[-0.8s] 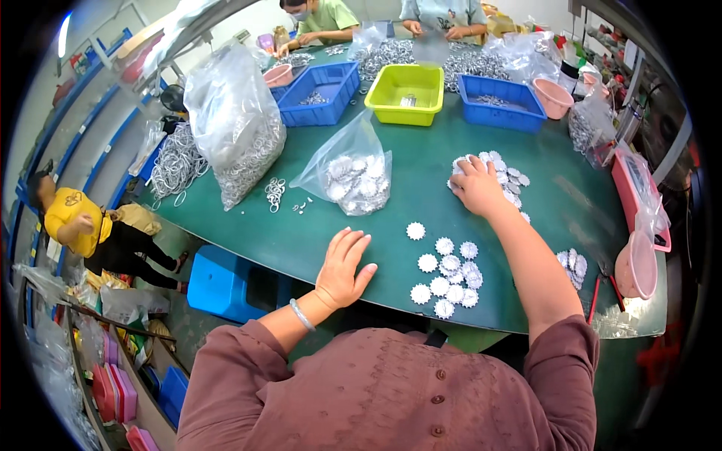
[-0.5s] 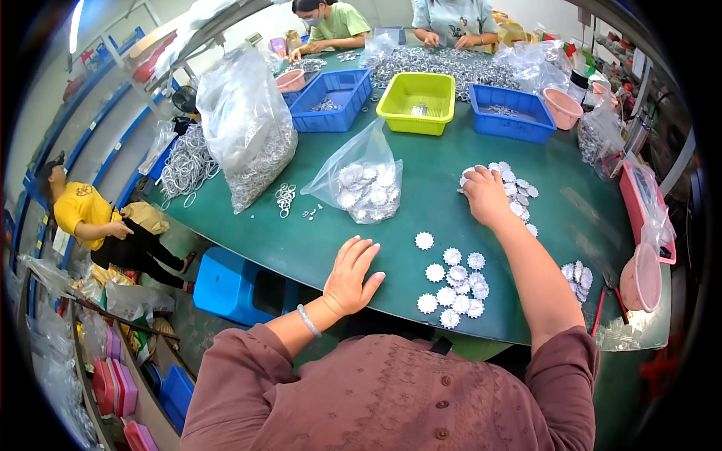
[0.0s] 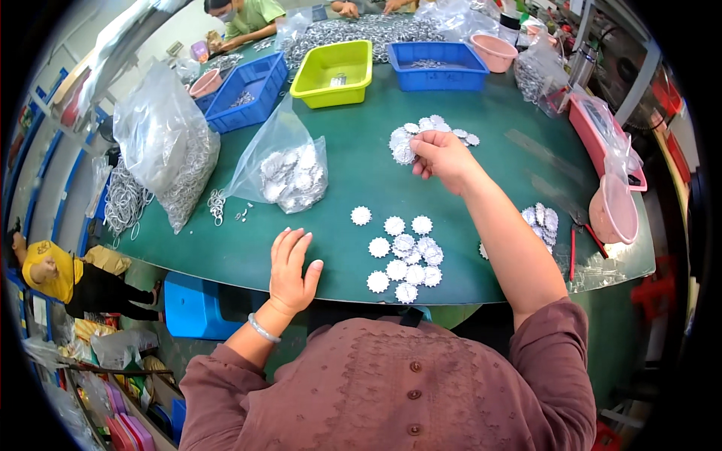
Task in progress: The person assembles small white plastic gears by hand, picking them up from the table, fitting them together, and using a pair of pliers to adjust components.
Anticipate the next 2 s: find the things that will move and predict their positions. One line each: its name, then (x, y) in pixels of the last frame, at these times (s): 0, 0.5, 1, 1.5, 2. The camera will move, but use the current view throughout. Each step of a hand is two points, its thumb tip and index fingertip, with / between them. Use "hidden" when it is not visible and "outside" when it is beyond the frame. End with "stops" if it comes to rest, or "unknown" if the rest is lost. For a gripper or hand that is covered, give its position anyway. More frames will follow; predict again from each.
small white plastic gear: (405, 152) (431, 177) (428, 182) (398, 185) (355, 223)
left hand: (318, 262)/(309, 238) (403, 186)/(404, 177) (418, 186)/(423, 179) (395, 187)/(399, 182) (353, 213)/(353, 216)
right hand: (413, 144)/(410, 149) (437, 164)/(429, 167) (439, 179)/(430, 174) (498, 181)/(493, 155) (569, 251)/(580, 234)

